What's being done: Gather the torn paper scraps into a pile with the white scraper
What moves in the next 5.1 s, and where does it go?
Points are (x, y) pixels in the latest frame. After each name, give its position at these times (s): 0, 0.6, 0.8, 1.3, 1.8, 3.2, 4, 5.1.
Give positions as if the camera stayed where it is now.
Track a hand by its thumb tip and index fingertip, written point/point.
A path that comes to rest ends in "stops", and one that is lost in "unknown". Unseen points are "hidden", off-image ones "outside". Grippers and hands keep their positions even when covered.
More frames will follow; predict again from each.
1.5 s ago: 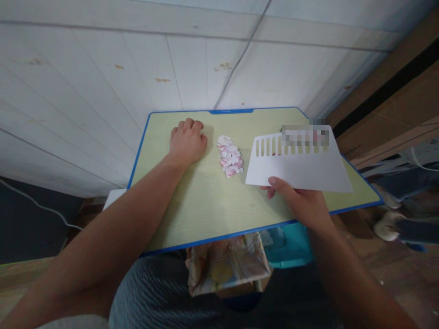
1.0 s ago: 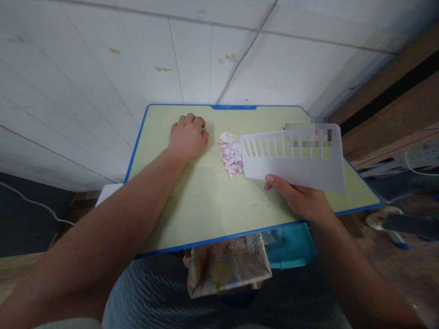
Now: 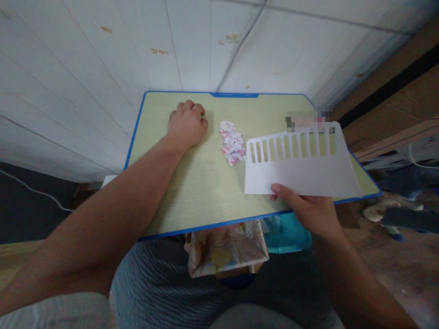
white slotted plastic scraper: (300, 164) (301, 179) (311, 173) (314, 170) (314, 171) (309, 151) (312, 156) (310, 153)
right hand: (270, 185)/(279, 201) (271, 201)/(275, 194) (281, 194)/(286, 199) (281, 188)/(287, 193) (284, 192)/(289, 184) (279, 167)/(284, 179) (282, 174)/(288, 182) (277, 173)/(285, 191)

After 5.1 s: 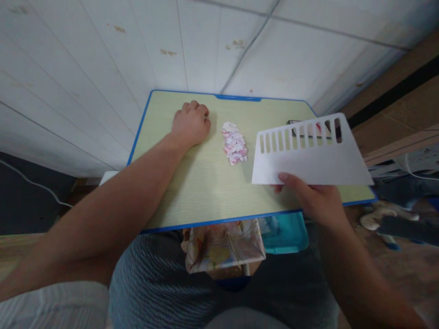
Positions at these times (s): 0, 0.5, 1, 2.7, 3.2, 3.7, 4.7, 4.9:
white slotted plastic scraper: (309, 155) (267, 113) (276, 114) hidden hidden (273, 115) (275, 119) (280, 116)
pile of torn pink-white paper scraps: (235, 144) (230, 150) (229, 150) (225, 156) (226, 153) (228, 150) (228, 151) (232, 141)
small white paper scrap: hidden (243, 158) (244, 159) (251, 174) stops
right hand: (276, 174)/(284, 192) (246, 141)/(259, 149) (253, 146)/(267, 153) unknown

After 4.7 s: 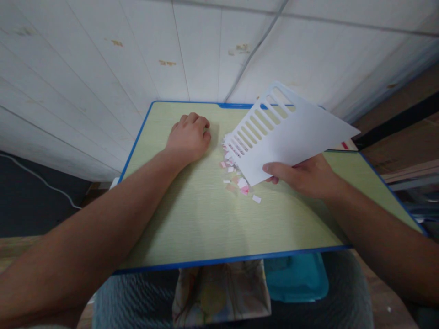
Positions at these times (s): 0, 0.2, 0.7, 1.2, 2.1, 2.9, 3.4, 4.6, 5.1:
white slotted plastic scraper: (286, 134) (293, 130) (276, 153) (271, 153) (299, 179) (342, 199) (337, 204) hidden (343, 170)
pile of torn pink-white paper scraps: (232, 164) (238, 156) stops
small white paper scrap: (257, 198) (257, 198) (257, 198) (239, 216) (277, 236) (286, 242) (286, 242) hidden hidden
left hand: (205, 133)/(210, 128) (205, 132)/(209, 128) (206, 132)/(210, 129) (207, 132)/(209, 129) (206, 132)/(212, 125) (196, 132)/(198, 130) (197, 131)/(199, 130) (182, 164)/(180, 153) (181, 171)/(180, 160)
right hand: (257, 168)/(272, 174) (261, 164)/(277, 167) (253, 190)/(252, 183) (247, 193)/(251, 196) (283, 209)/(286, 198) (303, 212)/(307, 230) (306, 221)/(315, 222) unknown

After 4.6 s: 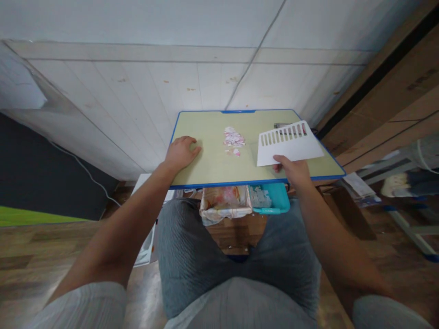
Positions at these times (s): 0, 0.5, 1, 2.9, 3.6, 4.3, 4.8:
white slotted plastic scraper: hidden (291, 139) (287, 144) (275, 147) (270, 140) (257, 115) (253, 120)
left hand: (198, 148)/(195, 142) (197, 151)/(196, 146) (193, 156)/(187, 148) (195, 152)/(195, 146) (191, 142)/(191, 140) (205, 125)/(206, 123) (206, 125)/(208, 124)

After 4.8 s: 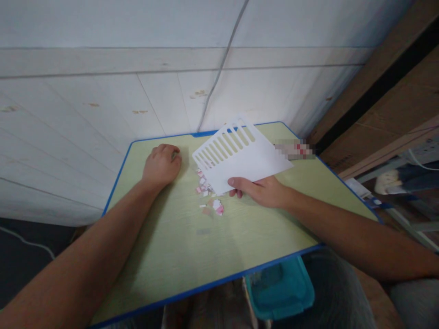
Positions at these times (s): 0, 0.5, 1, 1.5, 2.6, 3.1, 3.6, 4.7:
white slotted plastic scraper: (240, 156) (242, 153) (248, 144) (243, 153) (244, 154) (242, 157) (243, 157) (246, 160)
right hand: (225, 183)/(235, 194) (228, 181)/(235, 189) (235, 171)/(238, 179) (232, 185)/(238, 191) (230, 187)/(243, 196) (231, 187)/(243, 196) (233, 187)/(238, 195) (225, 195)/(243, 206)

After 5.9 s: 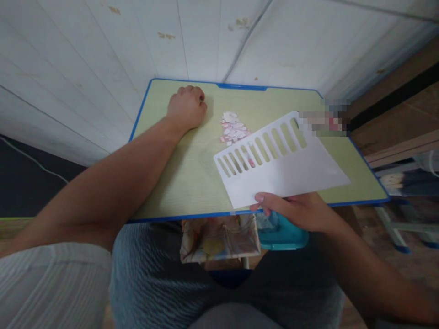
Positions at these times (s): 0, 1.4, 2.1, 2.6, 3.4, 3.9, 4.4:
white slotted plastic scraper: (281, 166) (286, 143) (283, 171) (317, 108) (280, 103) (282, 105) (271, 109)
pile of torn pink-white paper scraps: (234, 132) (234, 132) (234, 132) (234, 132) (227, 135) (223, 118) (223, 118)
left hand: (201, 103)/(203, 100) (205, 105)/(209, 99) (216, 101)/(208, 99) (206, 107)/(208, 99) (205, 106)/(207, 100) (205, 105)/(206, 103) (211, 106)/(208, 101)
right hand: (252, 197)/(269, 214) (255, 167)/(259, 186) (250, 198)/(262, 212) (273, 142)/(279, 154) (247, 137)/(262, 150) (245, 143)/(259, 159) (237, 144)/(258, 159)

